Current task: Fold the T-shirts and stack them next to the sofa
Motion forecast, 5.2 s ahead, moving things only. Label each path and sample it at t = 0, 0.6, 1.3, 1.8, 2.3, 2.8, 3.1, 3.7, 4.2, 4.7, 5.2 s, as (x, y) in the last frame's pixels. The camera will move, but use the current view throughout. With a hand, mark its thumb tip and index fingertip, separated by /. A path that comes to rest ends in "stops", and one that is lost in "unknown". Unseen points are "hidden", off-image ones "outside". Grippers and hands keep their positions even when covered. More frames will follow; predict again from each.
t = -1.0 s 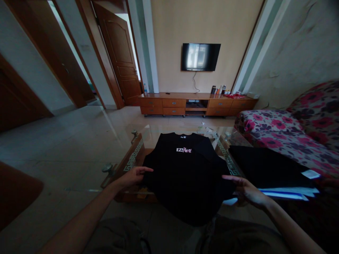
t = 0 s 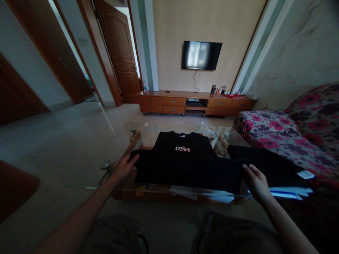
black sleeveless T-shirt with chest logo: (186, 165) (187, 160) (183, 182) (182, 171) (183, 170) (182, 169) (182, 168) (182, 167) (183, 162) stops
left hand: (139, 156)/(140, 157) (121, 158)/(125, 156) unknown
right hand: (244, 167)/(245, 168) (261, 169)/(255, 166) (254, 181)/(251, 182) unknown

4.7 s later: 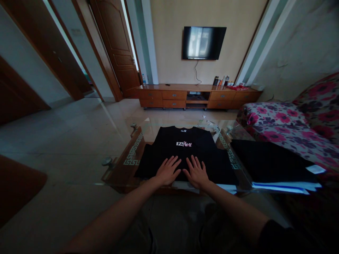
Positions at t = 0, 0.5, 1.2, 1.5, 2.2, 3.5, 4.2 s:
left hand: (180, 171)/(182, 161) (185, 177)/(187, 160) (159, 164)/(157, 153) (157, 167)/(154, 156) (183, 164)/(184, 155) (164, 166)/(165, 156) (153, 150)/(149, 144)
right hand: (183, 170)/(187, 159) (175, 163)/(180, 155) (210, 167)/(212, 157) (214, 168)/(219, 159) (181, 163)/(182, 154) (207, 166)/(207, 156) (214, 151)/(221, 147)

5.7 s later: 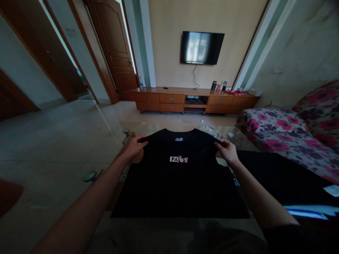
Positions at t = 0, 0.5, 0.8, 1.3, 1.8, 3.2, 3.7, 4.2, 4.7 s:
black sleeveless T-shirt with chest logo: (180, 176) (181, 192) (179, 192) (180, 195) stops
left hand: (148, 142)/(148, 139) (131, 191)/(139, 186) (141, 190)/(150, 180) (137, 198)/(152, 191) (137, 200)/(151, 192) (156, 192)/(155, 170) (174, 181)/(172, 166) (180, 178)/(180, 163) (176, 181)/(174, 164)
right hand: (215, 143)/(217, 142) (231, 191)/(223, 181) (220, 193)/(210, 184) (220, 204)/(216, 201) (220, 205)/(215, 201) (212, 191)/(211, 175) (189, 180)/(189, 166) (176, 171)/(179, 161) (188, 175)/(193, 163)

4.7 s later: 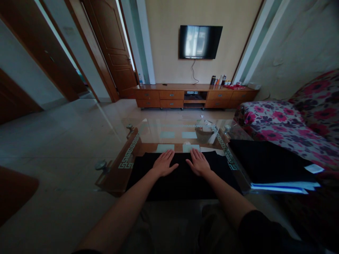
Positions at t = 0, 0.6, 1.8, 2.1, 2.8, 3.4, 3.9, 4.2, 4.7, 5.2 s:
black sleeveless T-shirt with chest logo: (182, 176) (182, 176) (182, 169) (183, 168) (182, 167) (182, 167) (182, 167) (180, 167) (191, 168) (194, 168)
left hand: (177, 165)/(174, 152) (157, 161)/(154, 151) (172, 180)/(180, 169) (173, 168)/(177, 163) (170, 164)/(169, 154) (154, 159)/(147, 150) (149, 159)/(143, 153) (148, 161)/(144, 157) (175, 160)/(174, 154) (196, 218)/(190, 225)
right hand: (187, 160)/(191, 151) (204, 160)/(210, 152) (188, 181)/(179, 175) (187, 173)/(183, 163) (194, 165)/(197, 154) (210, 161)/(217, 153) (211, 160)/(221, 154) (212, 160)/(221, 154) (184, 156)/(179, 158) (167, 167)/(172, 161)

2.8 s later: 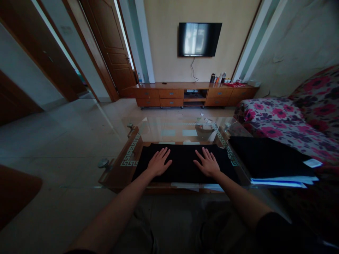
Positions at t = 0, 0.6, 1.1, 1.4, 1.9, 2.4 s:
black sleeveless T-shirt with chest logo: (183, 164) (183, 164) (183, 164) (181, 164) (192, 164) (195, 164)
left hand: (171, 161)/(171, 151) (155, 156)/(149, 147) (150, 157)/(145, 150) (150, 159)/(145, 155) (177, 156)/(175, 150) (198, 210)/(192, 217)
right hand: (195, 161)/(197, 151) (211, 157)/(218, 150) (212, 156)/(221, 150) (212, 157)/(221, 151) (185, 152)/(181, 155) (169, 163)/(173, 157)

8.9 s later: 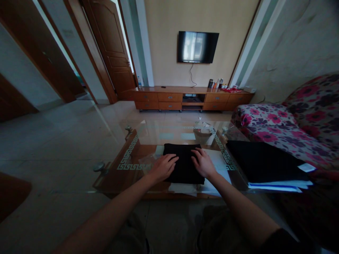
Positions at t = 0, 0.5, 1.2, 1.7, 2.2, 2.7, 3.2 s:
black sleeveless T-shirt with chest logo: (183, 163) (183, 164) (180, 172) stops
left hand: (173, 165)/(180, 158) (181, 179)/(179, 159) (172, 164)/(168, 153) (166, 154)/(163, 151) (166, 154)/(165, 156) (164, 150)/(163, 154) (161, 150)/(160, 148)
right hand: (194, 157)/(193, 151) (181, 173)/(184, 159) stops

